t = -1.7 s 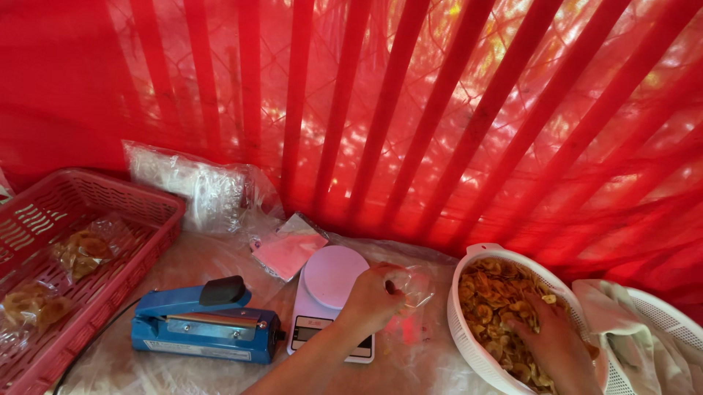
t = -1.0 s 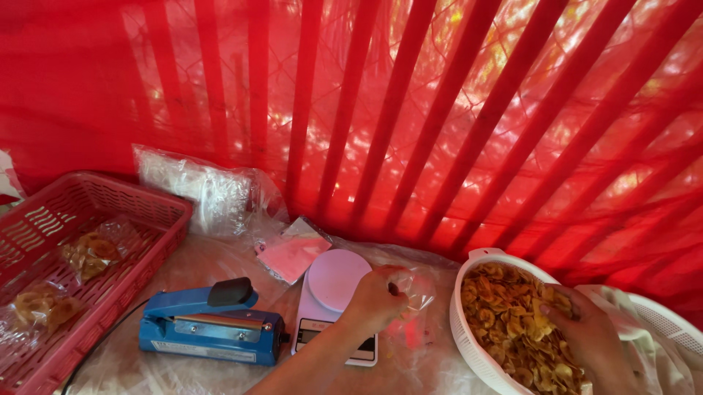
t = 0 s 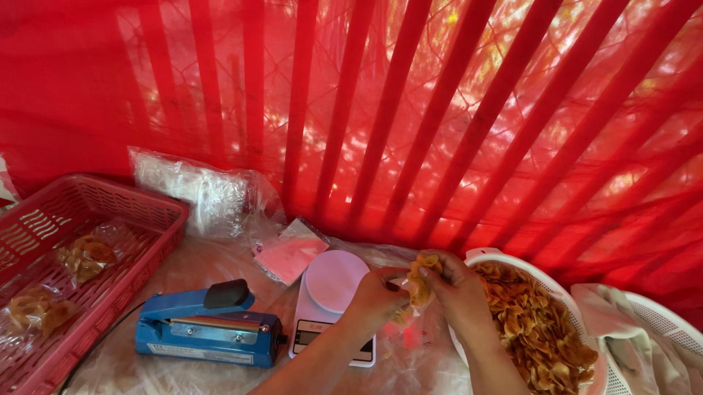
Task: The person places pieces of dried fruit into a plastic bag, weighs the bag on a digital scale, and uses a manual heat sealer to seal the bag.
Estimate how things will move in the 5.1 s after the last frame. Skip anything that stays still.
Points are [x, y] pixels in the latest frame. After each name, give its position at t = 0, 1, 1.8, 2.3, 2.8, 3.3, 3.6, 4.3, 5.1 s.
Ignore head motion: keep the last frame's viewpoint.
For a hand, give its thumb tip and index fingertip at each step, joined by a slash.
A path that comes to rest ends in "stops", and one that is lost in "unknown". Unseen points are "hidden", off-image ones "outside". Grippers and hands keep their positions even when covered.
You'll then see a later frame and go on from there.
small clear plastic bag: [409, 305] [407, 297] [397, 292] [398, 293] [404, 296] [400, 307] [393, 276] [365, 287] [420, 310]
left hand: [410, 297]/[414, 276] [405, 290]/[410, 268] [395, 286]/[397, 264] [396, 288]/[399, 266] [396, 297]/[403, 273] [381, 286]/[391, 277] [376, 260]/[371, 262] [359, 272]/[364, 265] [417, 314]/[417, 302]
right hand: [424, 270]/[422, 257] [443, 314]/[440, 298] [481, 359]/[475, 340] [477, 359]/[475, 341] [505, 324]/[510, 304] [417, 296]/[419, 294] [413, 280]/[413, 277] [497, 309]/[508, 286] [495, 287]/[485, 276]

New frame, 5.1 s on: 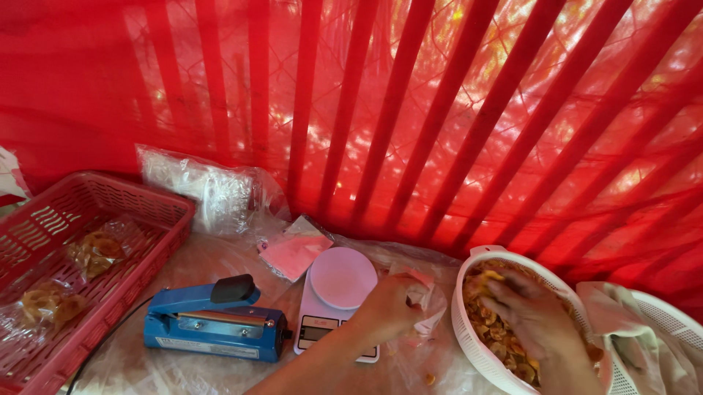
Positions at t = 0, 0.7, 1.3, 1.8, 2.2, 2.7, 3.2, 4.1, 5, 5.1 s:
small clear plastic bag: [423, 307] [406, 304] [357, 267] [341, 274] [344, 275] [344, 276] [350, 281] [375, 295] [360, 263] [355, 273]
left hand: [420, 312]/[419, 300] [403, 298]/[409, 274] [340, 271]/[350, 261] [328, 305]/[341, 296] [326, 302]/[341, 290] [336, 304]/[345, 288] [349, 274]/[351, 270] [380, 283]/[392, 277] [350, 264]/[364, 251] [346, 273]/[359, 265]
right hand: [499, 285]/[488, 275] [424, 283]/[413, 262] [380, 276]/[371, 260] [437, 297]/[437, 285] [528, 326]/[542, 310] [532, 326]/[536, 315] [534, 308]/[537, 299] [393, 283]/[390, 272] [384, 277]/[367, 263] [378, 286]/[364, 274]

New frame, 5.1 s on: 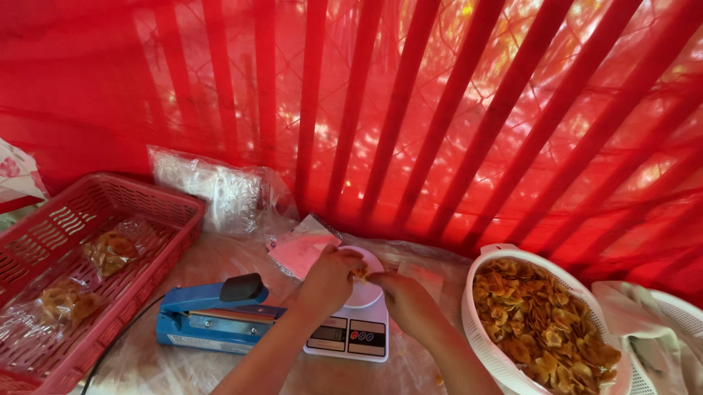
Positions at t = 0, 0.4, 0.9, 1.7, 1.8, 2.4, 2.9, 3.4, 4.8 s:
small clear plastic bag: [360, 273] [352, 277] [352, 277] [346, 273] [347, 273] [346, 276] [351, 280] [356, 281] [386, 324]
left hand: [351, 274]/[364, 265] [342, 291]/[358, 284] [337, 305]/[356, 294] [333, 312]/[339, 301] [334, 310]/[341, 299] [334, 309]/[342, 297] [333, 311]/[347, 295] [338, 301]/[339, 284] [371, 296]/[380, 296]
right hand: [383, 287]/[369, 274] [528, 287]/[526, 260] [521, 311]/[523, 286] [361, 293]/[355, 280] [357, 290]/[355, 277] [353, 286]/[357, 276] [506, 290]/[516, 280] [374, 310]/[368, 289] [402, 310]/[397, 307]

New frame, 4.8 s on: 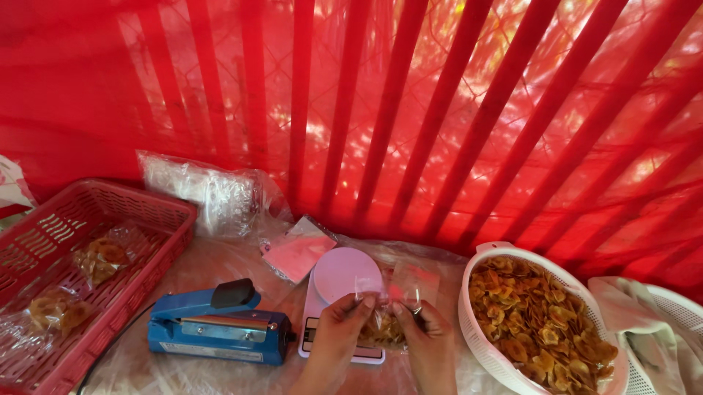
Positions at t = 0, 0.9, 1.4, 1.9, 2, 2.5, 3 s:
small clear plastic bag: [383, 323] [382, 339] [389, 345] [381, 352] [374, 353] [376, 357] [374, 365]
left hand: [368, 295]/[377, 295] [359, 313]/[377, 312] [362, 331]/[371, 327] [356, 327]/[365, 323] [353, 324]/[363, 320] [352, 329]/[362, 323] [347, 328]/[361, 330]
right hand: [400, 309]/[395, 305] [413, 320]/[403, 318] [428, 320]/[418, 317] [414, 329]/[401, 327] [409, 330]/[395, 330] [413, 331]/[398, 330] [417, 332]/[398, 335]

